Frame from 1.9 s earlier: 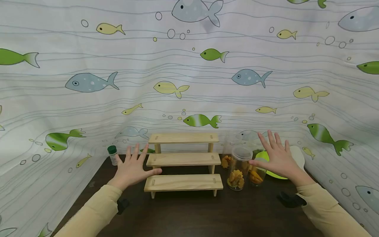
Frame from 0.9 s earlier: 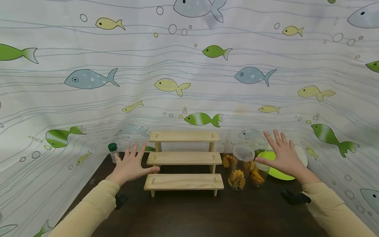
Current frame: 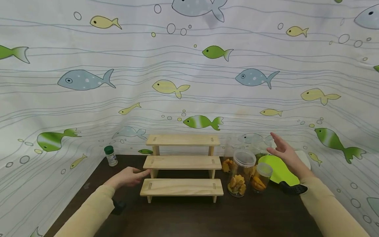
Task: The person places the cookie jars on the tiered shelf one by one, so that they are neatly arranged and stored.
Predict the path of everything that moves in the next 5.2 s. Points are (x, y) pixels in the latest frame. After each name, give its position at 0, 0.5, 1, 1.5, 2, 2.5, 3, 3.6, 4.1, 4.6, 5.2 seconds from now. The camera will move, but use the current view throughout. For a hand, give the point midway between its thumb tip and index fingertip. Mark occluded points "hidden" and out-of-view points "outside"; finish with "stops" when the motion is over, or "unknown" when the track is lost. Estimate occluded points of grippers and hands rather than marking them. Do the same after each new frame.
tall clear cookie jar: (256, 151) (256, 151) (256, 151) (257, 152) (263, 147) (266, 134) (260, 125) (238, 114) (212, 112) (193, 116) (178, 119)
left hand: (140, 174) (145, 186) stops
right hand: (269, 140) (266, 142) (263, 143) (263, 142) (271, 132) (275, 117) (269, 104) (245, 92) (215, 90) (193, 94) (174, 97)

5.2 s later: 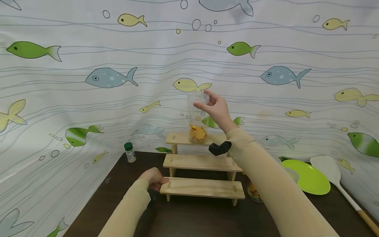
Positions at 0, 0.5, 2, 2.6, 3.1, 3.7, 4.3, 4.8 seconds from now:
right hand: (196, 96) (197, 97) (248, 112) (271, 133) (267, 144) (264, 147) (261, 144) (266, 142)

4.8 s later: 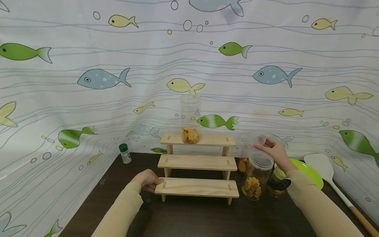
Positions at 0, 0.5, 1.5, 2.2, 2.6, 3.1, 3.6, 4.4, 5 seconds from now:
tall clear cookie jar: (250, 153) (256, 146) (258, 125) (228, 119) (220, 119) (217, 120) stops
right hand: (259, 141) (268, 134) (267, 107) (233, 100) (224, 101) (220, 103) (222, 102) (228, 103) (237, 114)

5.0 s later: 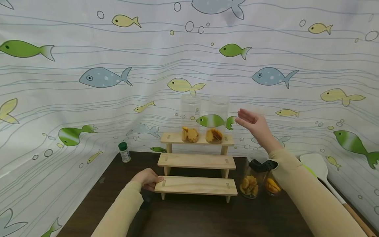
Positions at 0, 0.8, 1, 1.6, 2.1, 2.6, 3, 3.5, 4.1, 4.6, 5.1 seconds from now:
tall clear cookie jar: (252, 178) (252, 178) (252, 178) (252, 178) (252, 178) (256, 176) (255, 176) (257, 175) (262, 165) (264, 158) (258, 151)
right hand: (237, 114) (255, 136) (258, 141) (260, 152) (261, 157) (260, 158) (261, 159) (263, 158) (270, 146) (273, 138) (267, 130)

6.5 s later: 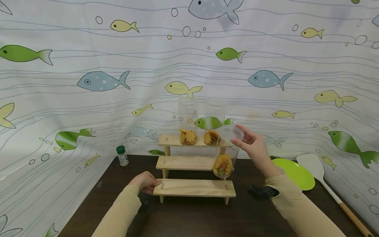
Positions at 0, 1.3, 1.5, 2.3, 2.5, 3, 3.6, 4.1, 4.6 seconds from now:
tall clear cookie jar: (227, 152) (197, 146) (193, 144) (190, 145) stops
right hand: (233, 132) (198, 127) (194, 126) (190, 125) (190, 124) (197, 127) (218, 138) (241, 142) (268, 154)

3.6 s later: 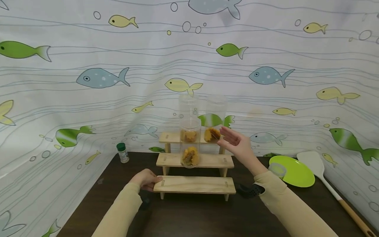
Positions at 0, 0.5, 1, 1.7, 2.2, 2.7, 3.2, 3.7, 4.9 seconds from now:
small clear cookie jar: (275, 174) (275, 174) (275, 174) (275, 174) (278, 178) (278, 178) (277, 178) (272, 171) (242, 154)
right hand: (219, 135) (242, 140) (269, 152) (281, 166) (278, 168) (277, 169) (276, 167) (271, 160) (244, 144)

